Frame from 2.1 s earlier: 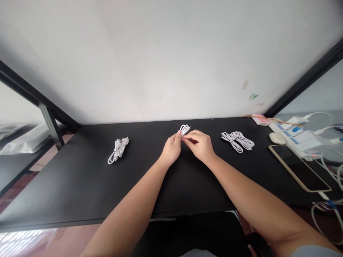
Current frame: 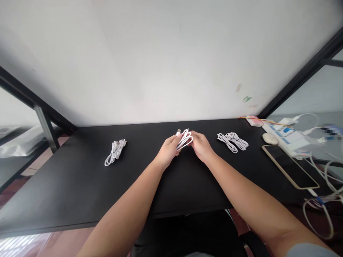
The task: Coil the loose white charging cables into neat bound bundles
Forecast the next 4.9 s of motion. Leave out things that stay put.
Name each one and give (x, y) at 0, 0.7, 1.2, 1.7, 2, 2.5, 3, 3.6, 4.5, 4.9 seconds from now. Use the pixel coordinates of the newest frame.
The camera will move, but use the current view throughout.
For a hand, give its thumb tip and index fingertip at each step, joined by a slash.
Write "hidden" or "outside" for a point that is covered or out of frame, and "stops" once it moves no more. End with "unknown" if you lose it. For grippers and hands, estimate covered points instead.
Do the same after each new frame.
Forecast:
white charging cable: (184, 139) (181, 145) (183, 153) (181, 147) (179, 132) (181, 151) (179, 152) (177, 154) (186, 150) (186, 142)
left hand: (183, 133)/(184, 142) (137, 121)/(145, 126) (174, 130)/(182, 130) (171, 130)/(177, 128) (171, 134)/(180, 123) (171, 134)/(173, 134) (177, 147)/(173, 146) (173, 140)/(171, 139) (183, 152)/(174, 152) (189, 157)/(179, 151)
right hand: (187, 134)/(185, 138) (221, 117)/(216, 121) (194, 134)/(192, 143) (192, 134)/(187, 135) (197, 135)/(190, 126) (197, 128)/(195, 134) (192, 139)/(197, 145) (187, 142)/(192, 147) (221, 120)/(220, 125) (222, 118)/(220, 124)

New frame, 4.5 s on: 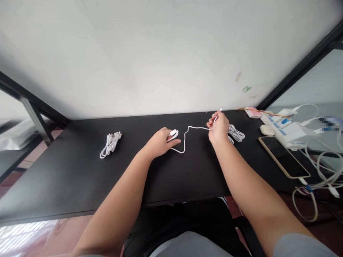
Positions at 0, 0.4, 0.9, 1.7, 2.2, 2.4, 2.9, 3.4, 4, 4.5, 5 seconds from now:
white charging cable: (182, 141) (182, 134) (172, 131) (163, 130) (161, 129) (159, 129) (173, 132) (176, 132) (176, 129) (176, 127) (176, 125)
left hand: (179, 143)/(170, 143) (184, 148)/(174, 143) (181, 132)/(177, 130) (174, 125)/(169, 134) unknown
right hand: (218, 111)/(217, 116) (219, 109)/(218, 115) (180, 127)/(183, 136) (180, 131)/(175, 132) (180, 130)/(176, 128) (180, 129)/(177, 129) (180, 128)/(177, 130) (181, 126)/(178, 127) (179, 128)/(178, 127) (180, 128)/(177, 129) (179, 130)/(175, 131)

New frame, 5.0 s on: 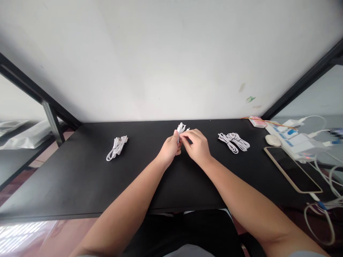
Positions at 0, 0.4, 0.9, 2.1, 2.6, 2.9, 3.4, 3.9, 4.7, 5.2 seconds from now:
left hand: (179, 128)/(181, 141) (177, 128)/(181, 143) (181, 130)/(179, 142) (177, 129)/(179, 142) (180, 133)/(179, 145) (179, 132)/(179, 144) (179, 133)/(180, 145) (182, 136)/(182, 146) stops

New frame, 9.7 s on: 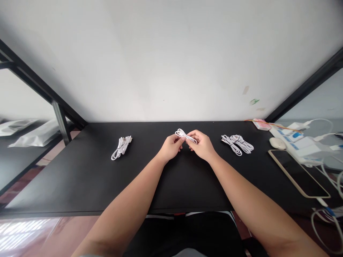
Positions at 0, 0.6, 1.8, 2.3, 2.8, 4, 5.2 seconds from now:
white charging cable: (186, 136) (186, 137) (187, 136) (186, 133) (186, 133) (187, 135) (268, 152)
right hand: (186, 139)/(187, 138) (186, 140)/(187, 140) (186, 138)/(187, 137) (187, 136)/(186, 135) (186, 136)/(187, 135) (187, 136)/(188, 137) (268, 156)/(269, 153)

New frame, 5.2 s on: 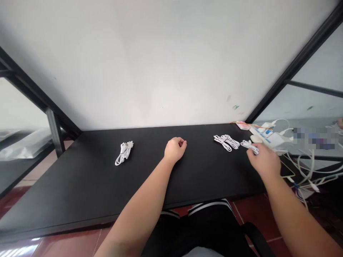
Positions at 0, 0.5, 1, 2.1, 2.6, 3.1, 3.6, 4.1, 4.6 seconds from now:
white charging cable: (250, 146) (240, 145) (242, 150) stops
white charging cable: (129, 150) (129, 150) (129, 150) (171, 136) (176, 137) (180, 137) (179, 138) stops
left hand: (185, 142)/(184, 146) (184, 142)/(183, 146) (169, 136)/(168, 138) (172, 138)/(170, 139) (178, 136)/(177, 140) (178, 137)/(179, 138) (179, 138)/(178, 138) stops
right hand: (250, 149)/(251, 147) (232, 143)/(235, 142) (177, 138)/(177, 139) (176, 138)/(174, 135) (177, 137)/(177, 135) (178, 140)/(177, 136) (178, 139)/(176, 137) (178, 142)/(177, 142) (178, 139)/(178, 141)

